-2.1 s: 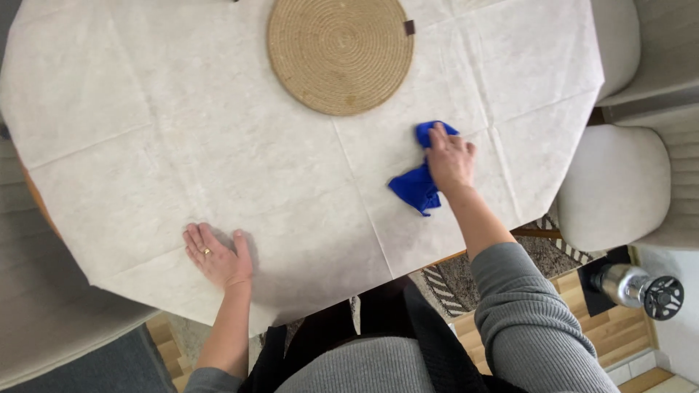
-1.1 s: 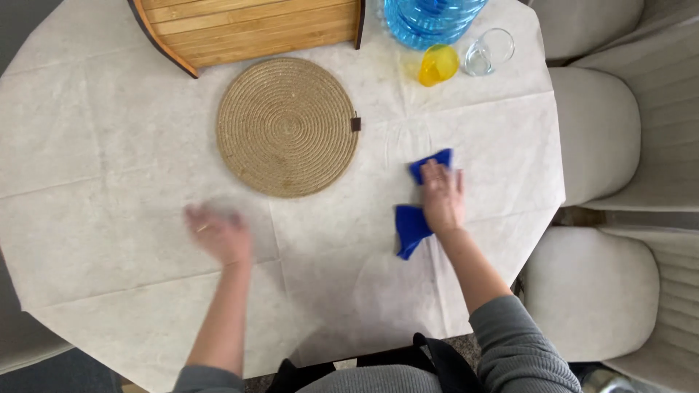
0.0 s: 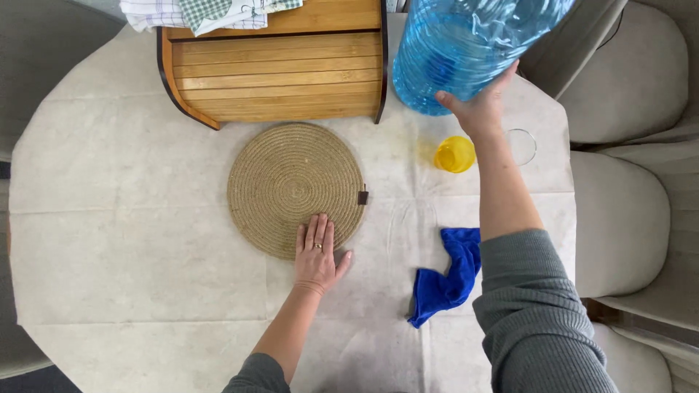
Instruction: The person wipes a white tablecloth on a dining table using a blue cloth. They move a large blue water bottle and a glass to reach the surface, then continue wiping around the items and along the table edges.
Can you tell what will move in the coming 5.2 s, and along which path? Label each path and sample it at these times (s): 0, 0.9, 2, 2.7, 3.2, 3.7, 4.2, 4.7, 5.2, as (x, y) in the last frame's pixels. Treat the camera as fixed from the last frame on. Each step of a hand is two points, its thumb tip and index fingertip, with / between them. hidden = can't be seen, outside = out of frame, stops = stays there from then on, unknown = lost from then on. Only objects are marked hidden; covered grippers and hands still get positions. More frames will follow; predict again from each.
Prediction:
blue cleaning cloth: (450, 277) (450, 277) (442, 273) (429, 162) (441, 160) (432, 153) (439, 161) (437, 157) (475, 95)
large blue water bottle: (467, 46) (428, 40) (425, 44) stops
clear drinking glass: (516, 147) (516, 147) (516, 147) (516, 147) (516, 147) (501, 145) (405, 146) (395, 147) (395, 147)
left hand: (350, 252)/(331, 222) (349, 252)/(330, 221) (347, 254)/(329, 220) (348, 255)/(330, 223) (482, 178)/(468, 127) (505, 165)/(498, 117) (418, 161)/(397, 120) (412, 206)/(393, 182) (419, 240)/(399, 207)
right hand: (438, 92)/(517, 58) (418, 95)/(471, 44) (435, 228)/(451, 215) (421, 150)/(420, 128) (486, 180)/(462, 131) (438, 162)/(449, 139) (432, 148)/(437, 123) (423, 144)/(425, 127) (495, 58)/(501, 39)

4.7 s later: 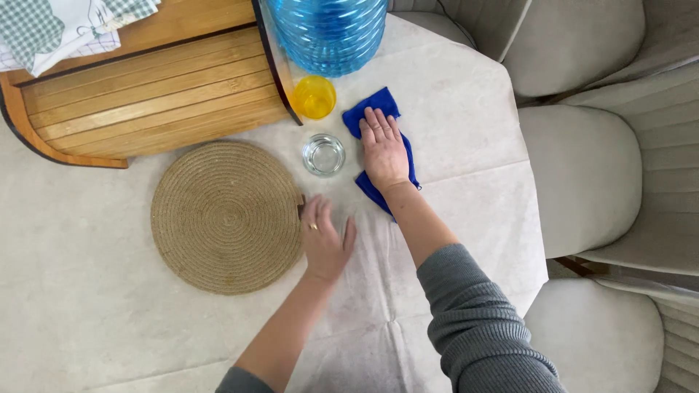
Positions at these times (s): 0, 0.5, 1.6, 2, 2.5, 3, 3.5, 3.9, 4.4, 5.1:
blue cleaning cloth: (380, 151) (407, 76) (405, 225) (448, 177) (448, 204) (449, 198) (448, 193) (439, 218) (428, 169) (488, 249)
left hand: (354, 217)/(328, 195) (373, 248)/(346, 217) stops
right hand: (364, 139)/(362, 119) (422, 27)/(424, 4) (381, 228)/(369, 213) (443, 161)/(438, 136) (439, 188)/(437, 168) (442, 176)/(438, 157) (442, 176)/(439, 156) (418, 210)/(412, 192) (420, 151)/(417, 126) (499, 216)/(502, 193)

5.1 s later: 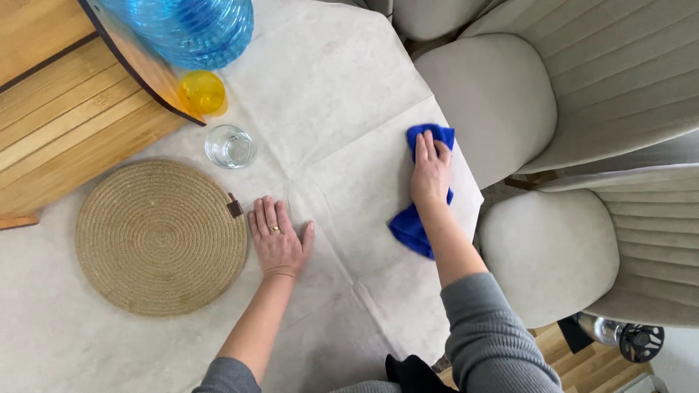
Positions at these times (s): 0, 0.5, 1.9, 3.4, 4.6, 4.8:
blue cleaning cloth: (426, 191) (429, 182) (396, 175) (438, 229) (370, 304) (366, 361)
left hand: (313, 225)/(280, 203) (313, 225)/(281, 204) (303, 226)/(277, 205) (322, 345)/(288, 300) (323, 373)/(288, 314) (324, 375)/(287, 317)
right hand: (425, 158)/(420, 136) (425, 157)/(423, 136) (371, 176)/(363, 156) (420, 230)/(439, 208) (361, 303)/(360, 292) (355, 356)/(350, 347)

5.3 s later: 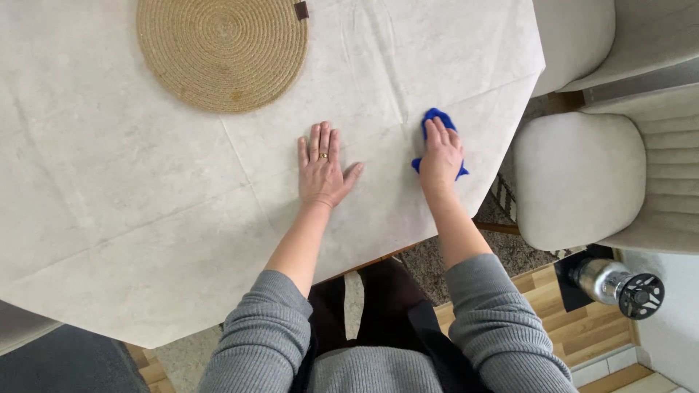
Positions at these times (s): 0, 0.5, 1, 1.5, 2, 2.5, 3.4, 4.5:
blue cleaning cloth: (439, 145) (425, 177) (428, 167) (433, 176) (408, 168) (421, 188) (428, 182) (477, 140)
right hand: (428, 144)/(429, 123) (414, 178)/(409, 153) (418, 171)/(410, 145) (420, 179)/(412, 153) (396, 178)/(385, 152) (409, 189)/(396, 164) (421, 185)/(412, 153) (465, 132)/(469, 109)

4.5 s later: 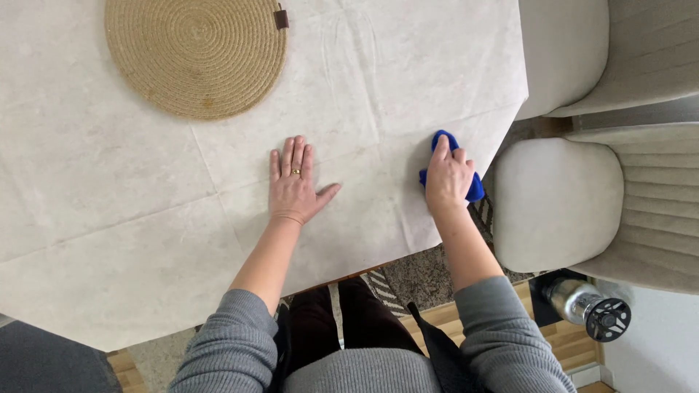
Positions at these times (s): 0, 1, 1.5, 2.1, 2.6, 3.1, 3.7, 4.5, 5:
blue cleaning cloth: (451, 169) (453, 175) (454, 147) (384, 206) (403, 193) (307, 279) (364, 260) (396, 271) (385, 276)
left hand: (339, 188)/(309, 145) (339, 187)/(309, 143) (341, 187)/(310, 144) (323, 181)/(307, 145) (278, 268)/(248, 234) (262, 286)/(231, 254) (286, 294)/(230, 258) (286, 297)/(230, 257) (283, 301)/(229, 259)
right hand: (440, 160)/(446, 137) (446, 161)/(450, 137) (454, 122)/(461, 94) (367, 218)/(354, 205) (385, 194)/(390, 177) (292, 283)/(281, 275) (357, 267)/(362, 253) (380, 264)/(389, 250) (371, 274)/(372, 265)

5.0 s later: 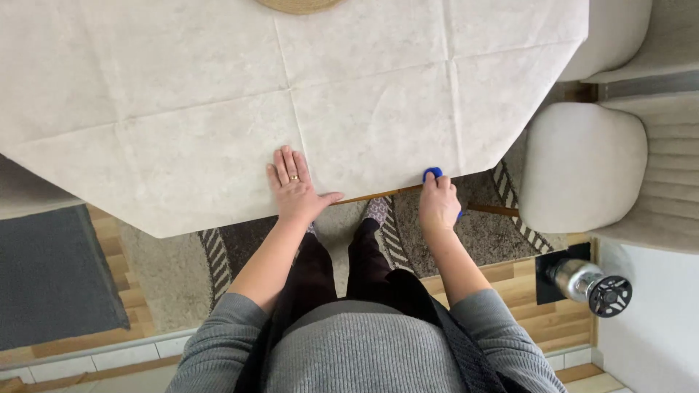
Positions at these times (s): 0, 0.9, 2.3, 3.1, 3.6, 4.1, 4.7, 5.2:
blue cleaning cloth: (439, 190) (428, 191) (427, 168) (427, 115) (249, 145) (248, 151) (248, 151) (258, 59)
left hand: (344, 199)/(296, 154) (342, 200)/(294, 154) (341, 201)/(294, 153) (201, 187)/(146, 174) (178, 180)/(130, 169) (113, 147)/(51, 136) (132, 156)/(79, 143) (149, 171)/(96, 151)
right hand: (426, 188)/(428, 179) (422, 191)/(418, 179) (418, 167)/(418, 165) (409, 95)/(417, 91) (234, 146)/(227, 122) (397, 125)/(434, 113) (307, 140)/(301, 114) (230, 61)/(220, 27)

